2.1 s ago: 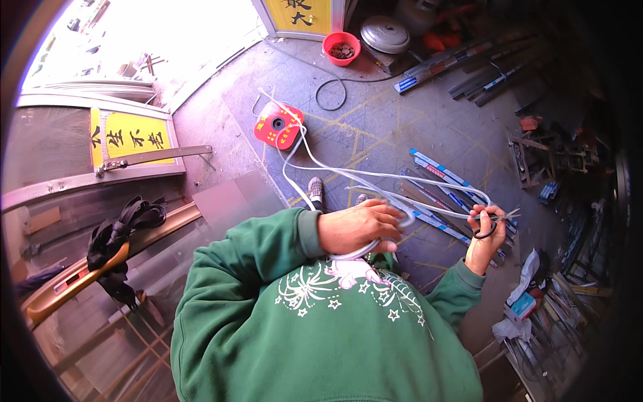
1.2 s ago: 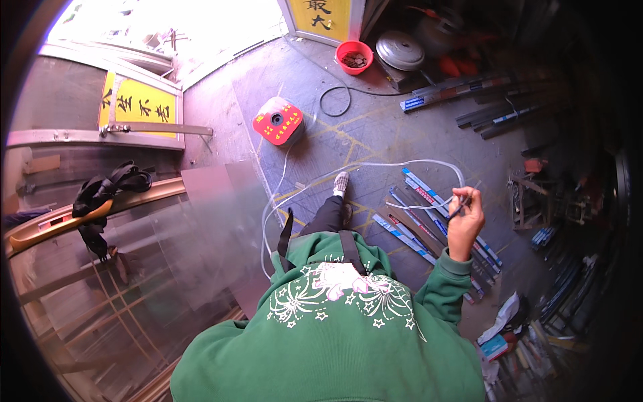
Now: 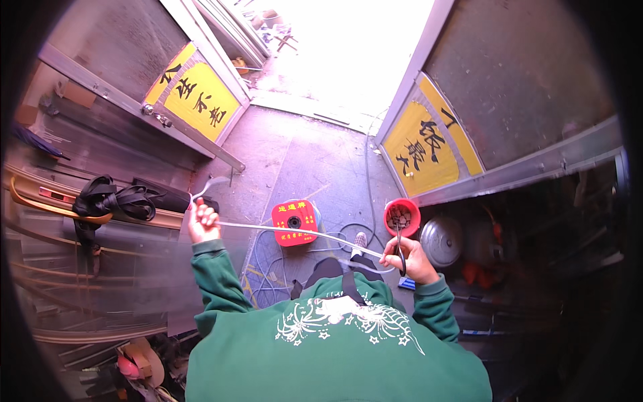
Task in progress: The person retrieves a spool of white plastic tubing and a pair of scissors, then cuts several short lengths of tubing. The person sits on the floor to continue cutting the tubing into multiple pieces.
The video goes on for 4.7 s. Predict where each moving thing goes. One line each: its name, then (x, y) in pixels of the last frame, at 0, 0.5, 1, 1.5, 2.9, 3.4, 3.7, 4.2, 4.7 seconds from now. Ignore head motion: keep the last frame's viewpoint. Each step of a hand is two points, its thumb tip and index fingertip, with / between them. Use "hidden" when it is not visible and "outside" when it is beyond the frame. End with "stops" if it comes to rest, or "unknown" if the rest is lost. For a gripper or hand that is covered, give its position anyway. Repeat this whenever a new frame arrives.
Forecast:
black-handled scissors: (400, 251) (346, 127) (301, 64) (281, 36) hidden (357, 46) (373, 77) (355, 111) (427, 139)
white plastic tubing: (291, 230) (217, 196) (285, 66) (278, 34) (306, 52) (336, 64) (353, 91) (352, 127) (447, 166)
folding stool with purple woven seat: (284, 40) (284, 40) (284, 40) (284, 40) (288, 39) (291, 32) (304, 29) (297, 45) (272, 83)
left hand: (190, 203)/(199, 197) (172, 182)/(162, 174) (292, 76)/(299, 78) (283, 35)/(291, 41) (323, 37)/(326, 40) (351, 48)/(353, 50) (369, 73)/(372, 76) (350, 114)/(347, 115) (423, 140)/(424, 149)
right hand: (385, 259)/(386, 253) (343, 137)/(336, 124) (307, 65)/(299, 63) (288, 34)/(285, 31) (301, 50)/(307, 53) (296, 28)/(299, 27) (304, 32)/(307, 30) (279, 68)/(278, 65) (279, 113)/(275, 112)

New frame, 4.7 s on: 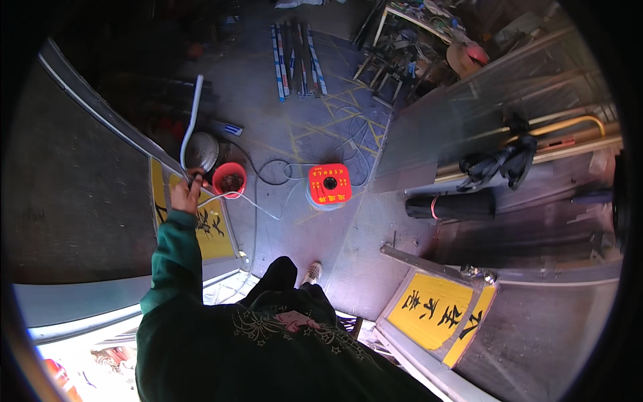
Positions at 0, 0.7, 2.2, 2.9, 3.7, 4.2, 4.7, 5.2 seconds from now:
black-handled scissors: (193, 181) (215, 179) hidden (283, 97) (303, 102) (302, 105) (307, 106) hidden
white plastic tubing: (186, 146) (226, 157) (261, 145) (266, 89) (286, 97) (288, 101) (285, 104) (309, 94)
folding stool with purple woven seat: (349, 326) (344, 232) (359, 74) (355, 26) (354, 29) (349, 23) (346, 26) (351, 31)
left hand: (197, 178)/(199, 174) (219, 176)/(222, 177) (262, 143)/(258, 145) (281, 92)/(281, 97) (300, 98)/(302, 103) (299, 101)/(302, 105) (302, 103)/(305, 107) (306, 95)/(309, 98)
right hand: (342, 287)/(347, 289) (316, 231)/(322, 233) (382, 97)/(390, 100) (380, 47)/(384, 50) (387, 49)/(392, 51) (388, 43)/(391, 44) (385, 42)/(387, 43) (381, 50)/(385, 51)

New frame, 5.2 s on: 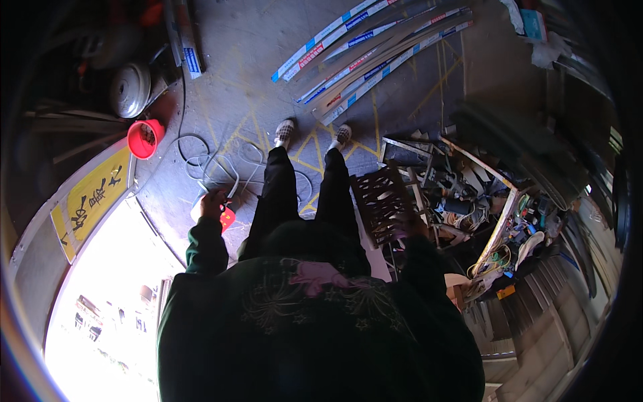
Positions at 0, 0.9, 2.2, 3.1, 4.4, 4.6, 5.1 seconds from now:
black-handled scissors: hidden hidden (312, 133) (335, 180) (360, 162) (352, 165) (338, 172)
white plastic tubing: (233, 181) (289, 123) (292, 116) (334, 169) (332, 163) (339, 173) (329, 160)
folding stool with purple woven seat: (384, 204) (319, 223) (318, 179) stops
left hand: (220, 190)/(225, 189) (297, 145)/(299, 143) (313, 132)/(318, 136) (337, 188)/(338, 175) (325, 171)/(326, 167) (331, 182)/(334, 177) (326, 158)/(333, 151)
right hand: (402, 219)/(408, 216) (353, 234)/(356, 228) (373, 137)/(374, 135) (335, 186)/(337, 184) (352, 163)/(353, 162) (346, 167)/(347, 166) (331, 177)/(333, 174)

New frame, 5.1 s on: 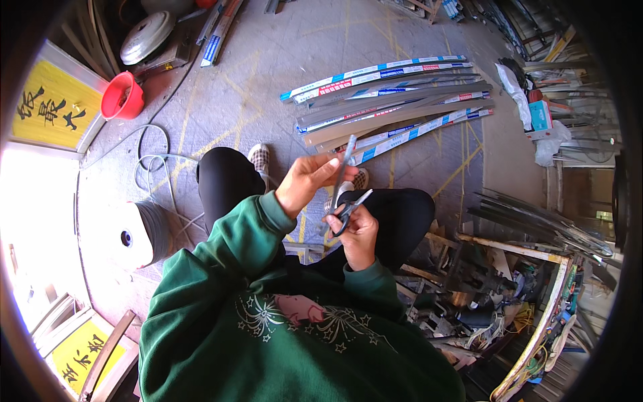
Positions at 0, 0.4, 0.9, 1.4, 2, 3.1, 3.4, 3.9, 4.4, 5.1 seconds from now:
black-handled scissors: (347, 211) (410, 160) (380, 145) (337, 156) (329, 156) (327, 158) (327, 158) (324, 160) stops
white plastic tubing: (340, 176) (255, 104) (255, 107) (257, 130) (256, 133) stops
left hand: (337, 163)/(349, 162) (230, 25)/(235, 26) (296, 125)/(299, 123) (302, 155)/(300, 155) stops
right hand: (330, 218)/(337, 213) (393, 163)/(396, 161) (375, 145)/(375, 145) (335, 160)/(332, 157) (328, 160)/(323, 159) (326, 161)/(321, 162) (326, 161)/(320, 163) (324, 160)/(319, 165) (322, 156)/(317, 166) (322, 154)/(315, 164)

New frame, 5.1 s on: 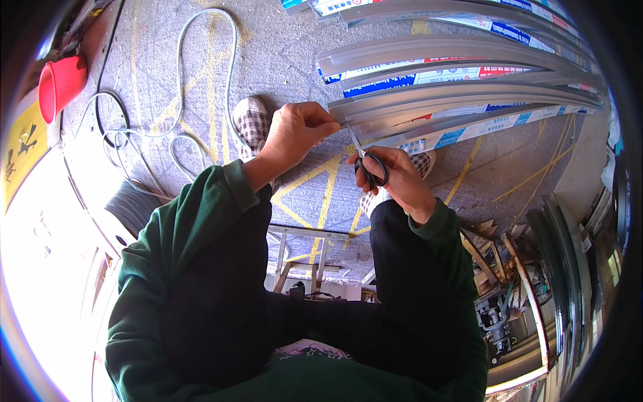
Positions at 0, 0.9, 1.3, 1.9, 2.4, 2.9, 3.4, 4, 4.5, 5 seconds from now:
black-handled scissors: (364, 159) (416, 154) (401, 151) (516, 127) (413, 163) (414, 163) (435, 153) (438, 168) (424, 175) (420, 170)
white plastic tubing: (229, 106) (313, 131) (314, 131) (332, 145) (333, 144) (332, 144) (332, 144) (261, 141) stops
long grey aluminium profile: (467, 98) (467, 98) (467, 98) (467, 98) (467, 98) (467, 98) (520, 110) (501, 121) (487, 125) (487, 127)
left hand: (335, 127)/(330, 127) (326, 135)/(322, 130) (328, 135)/(323, 128) (325, 141)/(320, 138) (323, 144)/(319, 143) (343, 124)/(339, 110) (353, 114)/(350, 103) (347, 149)/(344, 137) (344, 144)/(333, 132) (345, 149)/(334, 136)
right hand: (367, 157)/(351, 165) (435, 148)/(409, 157) (409, 143)/(389, 153) (524, 120)/(509, 118) (419, 158)/(402, 167) (419, 157)/(402, 165) (438, 149)/(424, 153) (453, 165)/(427, 166) (439, 173)/(413, 175) (435, 168)/(408, 172)

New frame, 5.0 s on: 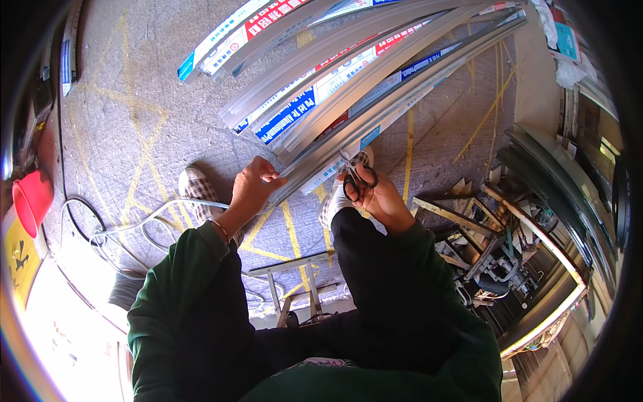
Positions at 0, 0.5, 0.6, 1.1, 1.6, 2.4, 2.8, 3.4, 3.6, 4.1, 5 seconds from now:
black-handled scissors: (354, 171) (366, 166) (388, 148) (432, 101) (367, 167) (369, 158) (431, 100) (459, 70) (460, 67) (424, 107) (302, 209)
white plastic tubing: (206, 203) (206, 203) (206, 203) (204, 208) (208, 209) (259, 210) (259, 210) (258, 211) (259, 209) (255, 212) (273, 200)
long grey aluminium profile: (394, 100) (393, 99) (394, 99) (393, 98) (395, 102) (424, 81) (424, 79) (425, 80) (427, 79) (389, 104) (371, 111)
left hand: (283, 180)/(270, 173) (284, 180)/(271, 173) (284, 181)/(271, 173) (283, 181)/(271, 173) (282, 180)/(270, 173) (277, 181)/(265, 173) (278, 182)/(266, 174) (277, 182)/(265, 175) (276, 182)/(264, 175) (270, 191)/(259, 189) (270, 210)/(269, 218)
right hand: (366, 163)/(344, 177) (376, 154)/(360, 163) (396, 135)/(382, 143) (441, 93)/(428, 97) (379, 157)/(359, 168) (377, 148)/(361, 155) (434, 89)/(425, 95) (457, 56)/(455, 64) (460, 55)/(458, 62) (428, 105)/(412, 111) (296, 214)/(291, 219)

